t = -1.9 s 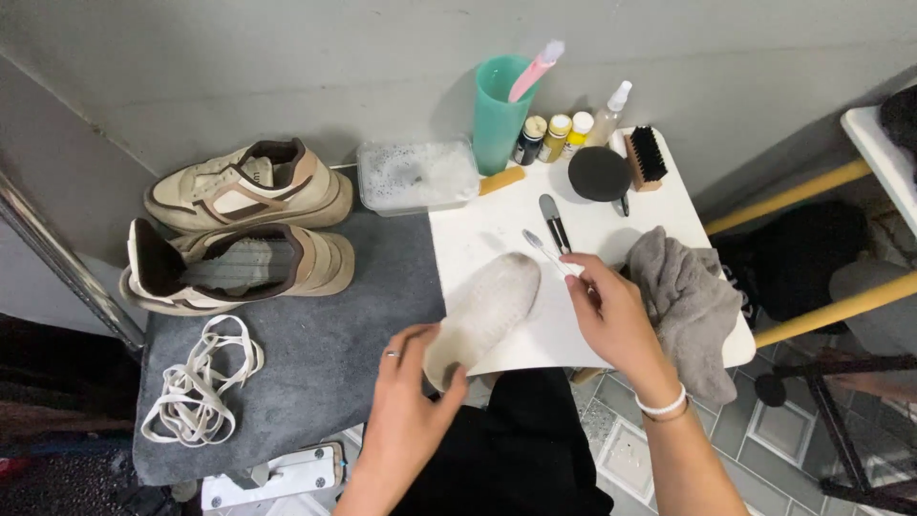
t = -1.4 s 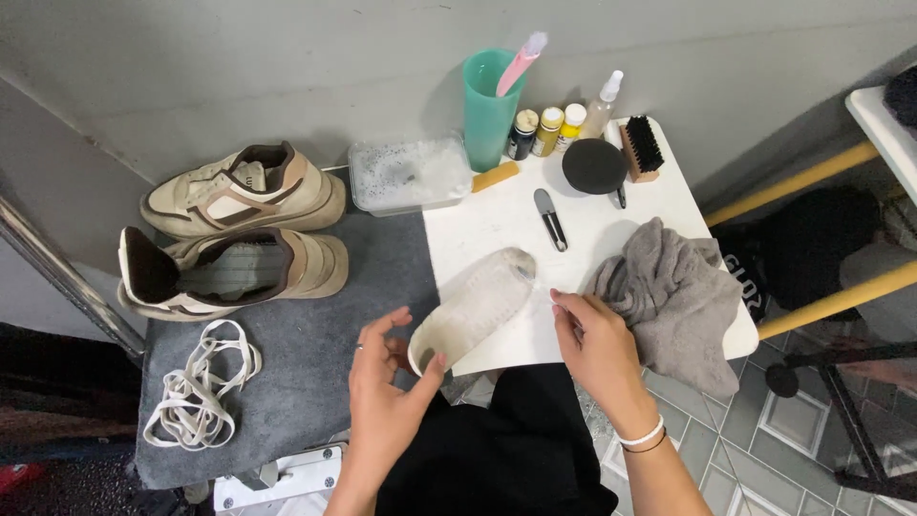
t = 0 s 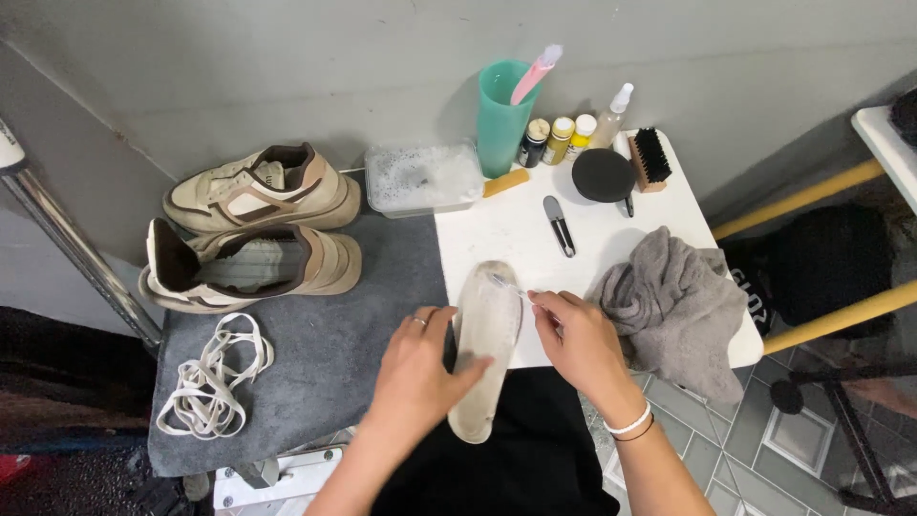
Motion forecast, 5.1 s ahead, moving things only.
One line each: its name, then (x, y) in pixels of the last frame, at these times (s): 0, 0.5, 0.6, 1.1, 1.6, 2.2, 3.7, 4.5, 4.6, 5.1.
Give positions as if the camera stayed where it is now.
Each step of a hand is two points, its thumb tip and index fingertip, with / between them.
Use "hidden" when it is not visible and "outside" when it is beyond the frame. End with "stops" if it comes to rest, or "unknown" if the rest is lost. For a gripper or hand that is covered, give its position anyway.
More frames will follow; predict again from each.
white toothbrush with grey bristles: (521, 292) (517, 293) (514, 286) (456, 188) (510, 274) (512, 274) (500, 275) (512, 270) (512, 270) (523, 273)
left hand: (485, 361)/(453, 312) (522, 387)/(463, 322) (520, 387)/(462, 322) (515, 381)/(459, 317) stops
right hand: (541, 313)/(530, 299) (529, 312)/(521, 298) (527, 305)/(518, 289) (474, 192)/(477, 210) (522, 294)/(511, 275) (526, 293)/(518, 274) (515, 292)/(505, 294) (524, 286)/(509, 273) (520, 288)/(508, 283) (535, 287)/(525, 279)

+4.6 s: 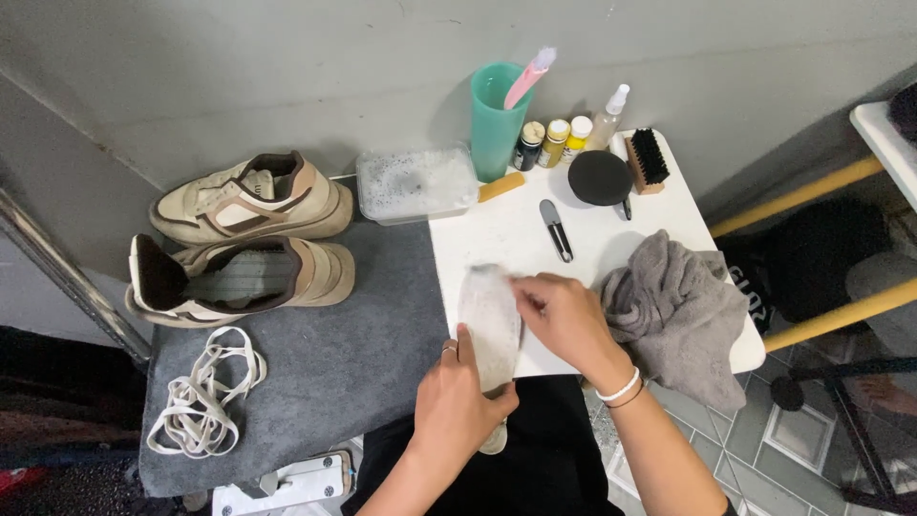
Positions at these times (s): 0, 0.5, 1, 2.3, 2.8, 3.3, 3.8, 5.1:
right hand: (517, 297)/(505, 292) (533, 295)/(522, 287) (524, 306)/(514, 307) (517, 296)/(508, 297) (522, 291)/(514, 283) (519, 295)/(510, 289) (507, 302)/(512, 318) (515, 302)/(512, 313)

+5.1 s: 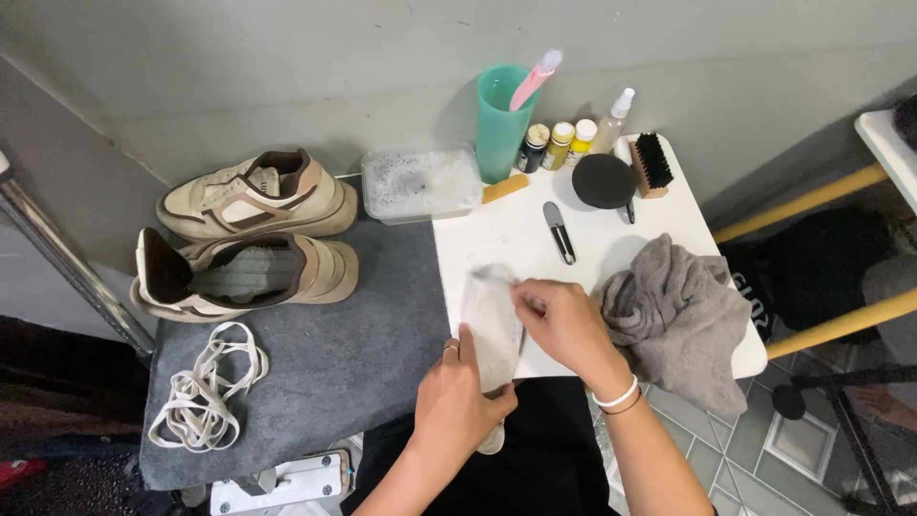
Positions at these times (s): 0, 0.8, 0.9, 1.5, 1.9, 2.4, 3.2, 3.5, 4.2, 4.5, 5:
right hand: (517, 303)/(514, 314) (522, 302)/(522, 314) (528, 300)/(518, 300) (519, 301)/(518, 314) (511, 303)/(520, 324) (517, 298)/(514, 306) (523, 304)/(517, 314) (525, 301)/(517, 304) (522, 308)/(507, 284) (529, 327)/(516, 302) (528, 312)/(516, 289)

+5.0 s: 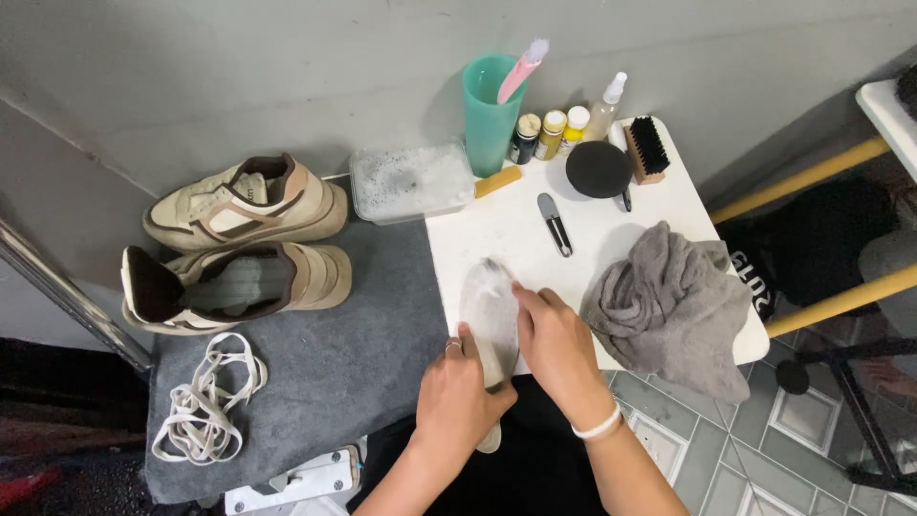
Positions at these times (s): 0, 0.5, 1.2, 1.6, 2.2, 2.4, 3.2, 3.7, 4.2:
white toothbrush with grey bristles: (510, 282) (531, 315) (527, 309) (520, 300) (530, 318) (522, 293) (525, 301) (533, 315) (534, 323)
right hand: (526, 308)/(514, 285) (544, 345)/(534, 319) (538, 336)/(531, 310) (534, 328)/(525, 303) (539, 351)/(533, 323) (529, 321)/(524, 297) (536, 325)/(527, 303) (543, 342)/(534, 317) (546, 353)/(538, 328)

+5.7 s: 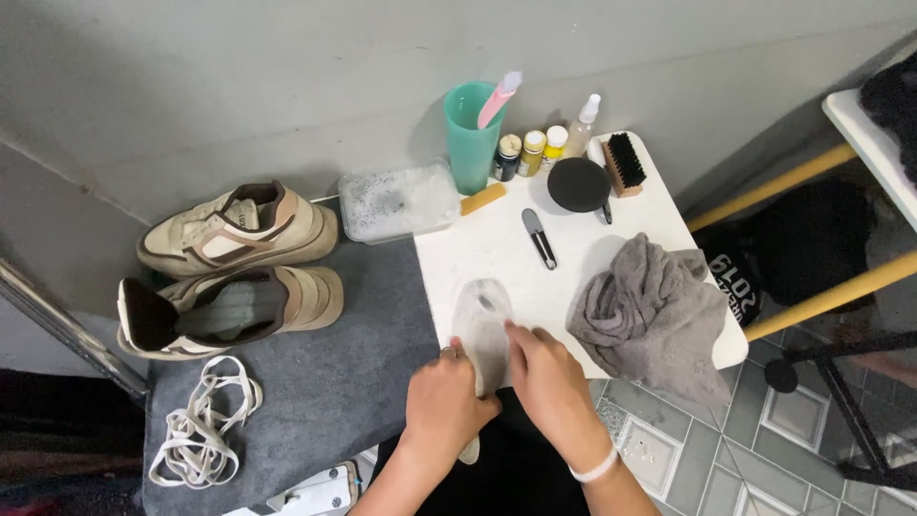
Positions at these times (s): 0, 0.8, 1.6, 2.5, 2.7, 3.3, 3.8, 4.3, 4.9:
white toothbrush with grey bristles: (504, 321) (500, 328) (494, 330) (486, 298) (502, 325) (497, 313) (507, 324) (503, 298) (518, 329)
right hand: (515, 345)/(505, 325) (511, 355)/(502, 332) (509, 357)/(497, 334) (497, 324)/(489, 305) (516, 355)/(506, 332) (508, 339)/(499, 318) (517, 350)/(509, 330) (515, 321)/(505, 306) (528, 354)/(520, 334)

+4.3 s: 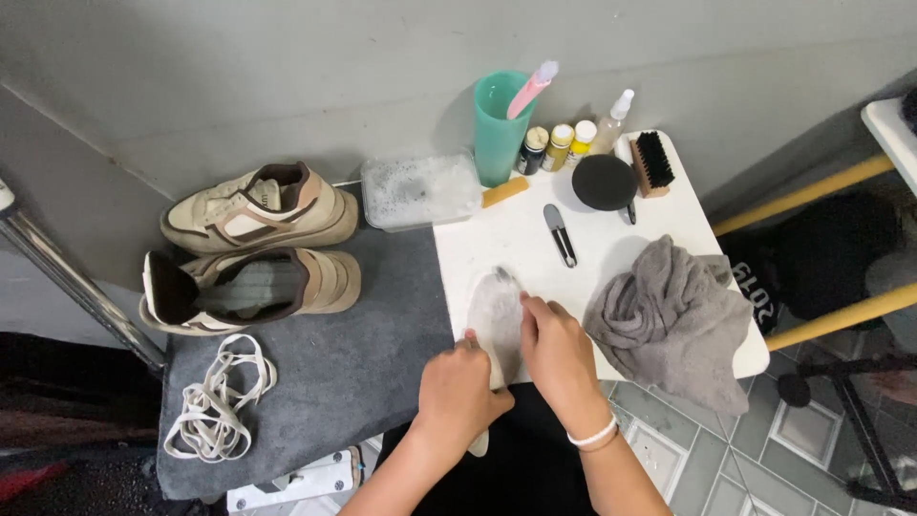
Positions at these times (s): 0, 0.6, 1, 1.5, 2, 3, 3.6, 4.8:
white toothbrush with grey bristles: (520, 292) (533, 324) (535, 324) (529, 302) (526, 296) (518, 300) (522, 290) (508, 295)
left hand: (488, 390)/(470, 339) (487, 392)/(469, 335) (490, 390)/(472, 334) (487, 389)/(472, 375) (486, 390)/(471, 357) (488, 389)/(470, 353) (481, 389)/(470, 343) (486, 391)/(471, 337)
right hand: (531, 315)/(522, 301) (543, 350)/(535, 329) (545, 351)/(538, 331) (538, 323)/(529, 310) (531, 317)/(527, 325) (530, 324)/(520, 305) (530, 308)/(526, 309) (525, 315)/(519, 325)

